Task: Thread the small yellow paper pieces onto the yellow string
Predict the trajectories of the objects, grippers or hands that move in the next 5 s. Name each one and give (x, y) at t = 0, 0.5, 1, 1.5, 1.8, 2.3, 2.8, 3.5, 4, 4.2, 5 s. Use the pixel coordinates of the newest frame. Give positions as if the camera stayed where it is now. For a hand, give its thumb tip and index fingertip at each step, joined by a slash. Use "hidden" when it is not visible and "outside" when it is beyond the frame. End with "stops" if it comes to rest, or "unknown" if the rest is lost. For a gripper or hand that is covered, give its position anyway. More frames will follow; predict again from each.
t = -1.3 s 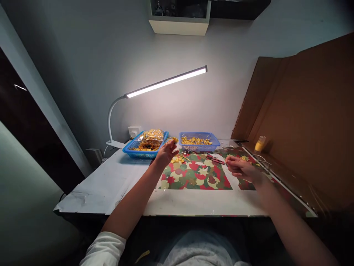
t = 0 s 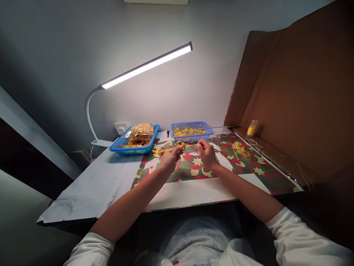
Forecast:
small bunch of yellow paper pieces: (181, 146) (184, 153) stops
yellow string with needle: (191, 144) (189, 154) (189, 154) (190, 153) (190, 154) stops
left hand: (183, 146)/(181, 148) (185, 152)/(184, 153) (185, 151)/(185, 154) (187, 151)/(185, 156) stops
right hand: (198, 145)/(199, 149) (190, 156)/(194, 161) (192, 156)/(196, 161) (192, 156)/(196, 161) (192, 156)/(196, 161) (193, 156)/(193, 160) (194, 156)/(195, 161) (194, 157)/(197, 162) (193, 158)/(195, 162) (193, 157)/(194, 161) (190, 159)/(190, 160)

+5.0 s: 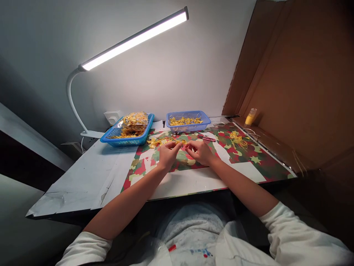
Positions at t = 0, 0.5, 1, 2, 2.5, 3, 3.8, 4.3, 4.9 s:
yellow string with needle: (185, 146) (186, 146) (185, 143) (186, 143) (187, 143) (210, 134) (238, 124) (235, 138) (190, 146)
right hand: (186, 149)/(186, 150) (184, 147)/(189, 152) (185, 144)/(186, 147) (185, 145)/(182, 146) (184, 144)/(183, 146) (237, 110)/(233, 115) (307, 84)/(307, 94) (284, 98)/(286, 98) (189, 147)/(189, 150)

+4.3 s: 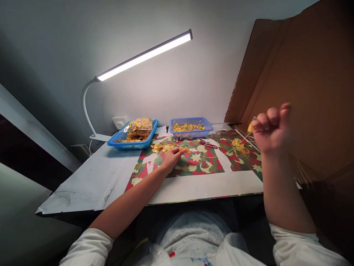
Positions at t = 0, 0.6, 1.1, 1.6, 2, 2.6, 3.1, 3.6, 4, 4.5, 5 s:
yellow string with needle: (235, 146) (191, 152) (188, 156) stops
right hand: (281, 109)/(283, 109) (191, 153)/(190, 155) (190, 155)/(190, 158) stops

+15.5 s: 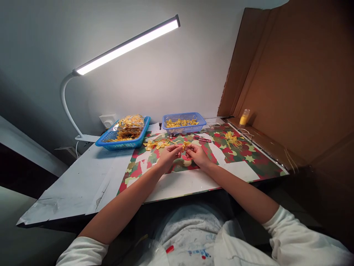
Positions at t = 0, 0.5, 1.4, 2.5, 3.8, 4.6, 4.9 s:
small bunch of yellow paper pieces: (184, 147) (185, 147) (181, 149) (182, 152) (176, 149) (176, 149) (189, 149)
yellow string with needle: (186, 149) (187, 148) (186, 146) (192, 144) (190, 124) (180, 132) (182, 130)
left hand: (184, 147)/(183, 150) (184, 150)/(181, 150) (182, 151)/(181, 151) (178, 152)/(179, 153) (168, 143)/(171, 135) (175, 129)/(180, 131) (191, 146)/(191, 152)
right hand: (183, 148)/(185, 150) (182, 149)/(184, 151) (186, 147)/(184, 147) (200, 133)/(202, 135) (222, 90)/(221, 95) (181, 130)/(182, 132) (181, 128)/(180, 128)

